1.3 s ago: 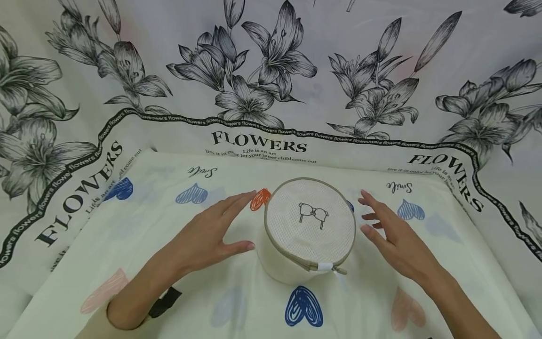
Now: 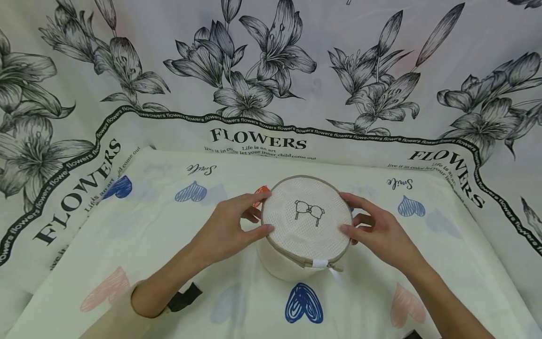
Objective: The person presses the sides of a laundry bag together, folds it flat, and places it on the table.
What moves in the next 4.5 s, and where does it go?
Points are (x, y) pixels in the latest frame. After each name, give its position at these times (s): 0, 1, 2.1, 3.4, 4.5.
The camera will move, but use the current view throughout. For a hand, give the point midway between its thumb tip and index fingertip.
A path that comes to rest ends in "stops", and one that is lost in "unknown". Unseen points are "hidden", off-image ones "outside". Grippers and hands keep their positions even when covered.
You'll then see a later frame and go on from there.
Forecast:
round white mesh laundry bag: (305, 225) (302, 226) (299, 230) (297, 233) (294, 238)
left hand: (265, 213) (261, 212) (263, 217) (262, 221) (260, 227)
right hand: (335, 213) (331, 212) (330, 220) (322, 229) (317, 238)

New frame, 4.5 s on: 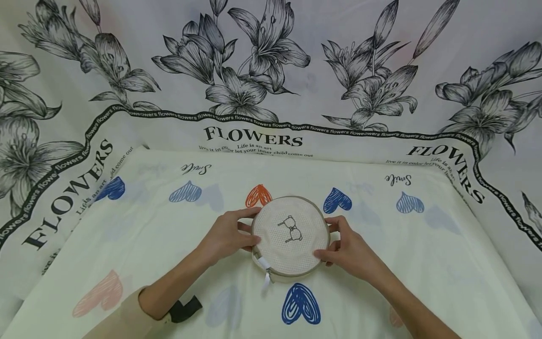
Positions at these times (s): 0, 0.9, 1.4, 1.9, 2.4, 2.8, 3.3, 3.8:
left hand: (255, 227) (256, 230) (267, 235) (276, 246) stops
right hand: (313, 238) (311, 242) (307, 235) (292, 245) (290, 247) unknown

